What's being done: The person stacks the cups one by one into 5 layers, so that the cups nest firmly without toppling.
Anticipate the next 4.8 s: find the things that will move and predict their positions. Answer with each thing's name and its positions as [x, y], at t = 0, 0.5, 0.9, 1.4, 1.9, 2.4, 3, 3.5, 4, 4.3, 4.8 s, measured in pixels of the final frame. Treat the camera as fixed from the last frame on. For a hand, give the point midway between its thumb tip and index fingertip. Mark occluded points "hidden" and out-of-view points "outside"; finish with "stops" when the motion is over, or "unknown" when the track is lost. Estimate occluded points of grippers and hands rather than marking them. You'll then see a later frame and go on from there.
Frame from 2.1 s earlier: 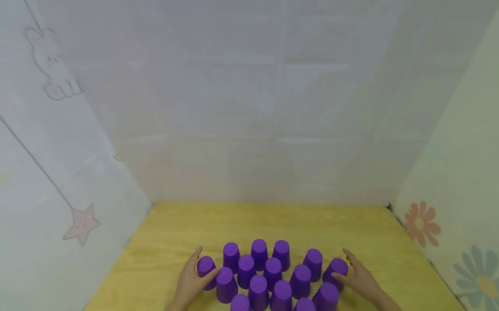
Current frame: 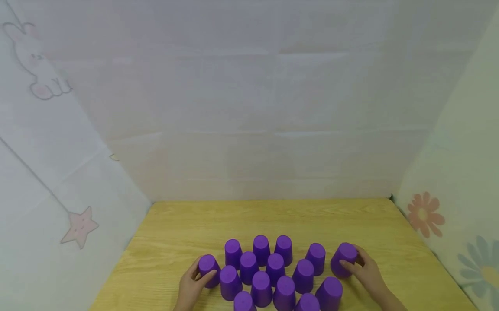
purple plastic cup: [344, 260] [341, 237] [327, 223] [307, 213] [296, 215] [288, 214] [284, 217] [281, 220] stops
right hand: [338, 252] [334, 231] [320, 217] [299, 208] [289, 208] [280, 209] [276, 212] [274, 216] [275, 218] [277, 216] [276, 211]

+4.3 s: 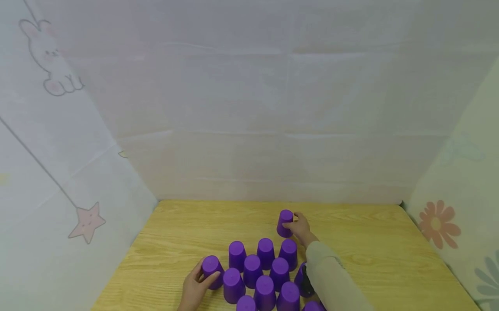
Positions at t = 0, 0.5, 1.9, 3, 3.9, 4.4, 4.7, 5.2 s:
purple plastic cup: [213, 271] [213, 271] [209, 265] [212, 241] [224, 221] [237, 216] [244, 213] [253, 212]
left hand: [207, 264] [207, 264] [201, 256] [205, 232] [219, 212] [233, 207] [240, 204] [249, 203]
right hand: [282, 219] [282, 214] [291, 208] [320, 232] [340, 259] [342, 273] [339, 280] [334, 287]

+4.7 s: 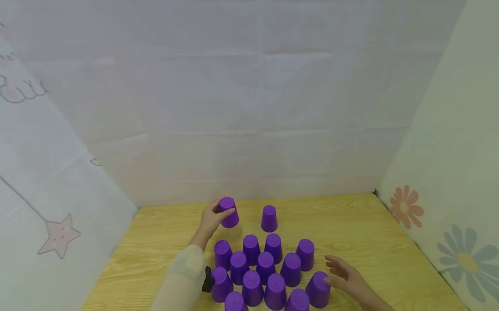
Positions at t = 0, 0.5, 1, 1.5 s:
purple plastic cup: [228, 212] [237, 210] [246, 208] [249, 209]
left hand: [224, 203] [233, 202] [241, 200] [246, 201]
right hand: [321, 268] [317, 275] [315, 279] [315, 282]

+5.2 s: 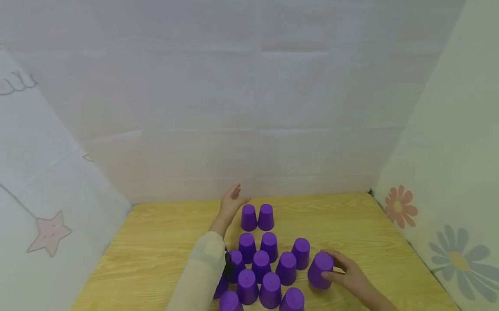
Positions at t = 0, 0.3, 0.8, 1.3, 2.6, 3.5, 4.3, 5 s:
purple plastic cup: [320, 270] [320, 263] [315, 251] [308, 235] [297, 217] [290, 216] [286, 217] [284, 217]
left hand: [239, 191] [239, 188] [230, 197] [226, 217] [228, 268] [232, 294] [226, 300] [226, 301]
right hand: [316, 261] [315, 254] [310, 241] [305, 227] [290, 210] [284, 209] [281, 210] [279, 211]

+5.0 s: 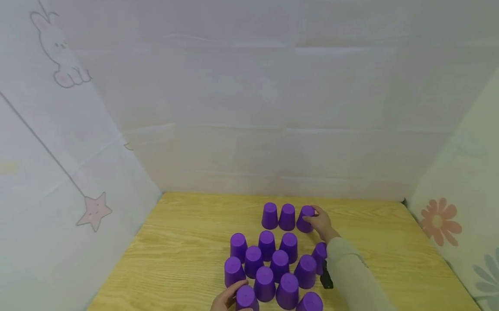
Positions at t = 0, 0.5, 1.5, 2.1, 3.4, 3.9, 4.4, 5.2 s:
purple plastic cup: [247, 299] [247, 299] [250, 296] [248, 279] [250, 224] [250, 213] stops
left hand: [242, 294] [243, 294] [244, 290] [243, 269] [247, 213] [248, 204] stops
right hand: [301, 212] [301, 212] [306, 212] [308, 215] [322, 260] [320, 277] [311, 290] [305, 298]

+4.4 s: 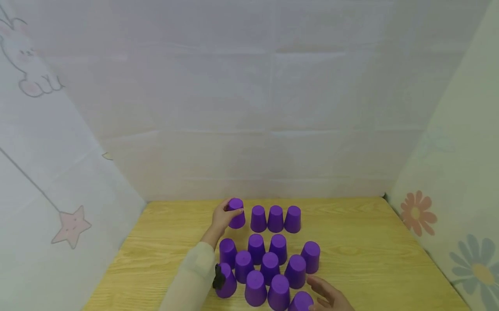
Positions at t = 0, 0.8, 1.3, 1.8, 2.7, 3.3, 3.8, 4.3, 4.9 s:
purple plastic cup: [301, 302] [301, 302] [301, 303] [301, 302] [301, 301] [307, 299] [319, 293] [331, 280] [339, 263]
left hand: [232, 204] [232, 207] [234, 208] [235, 211] [234, 212] [233, 209] [230, 205] [227, 208] [220, 224]
right hand: [302, 290] [297, 298] [296, 300] [297, 300] [297, 300] [303, 296] [314, 285] [328, 272] [334, 255]

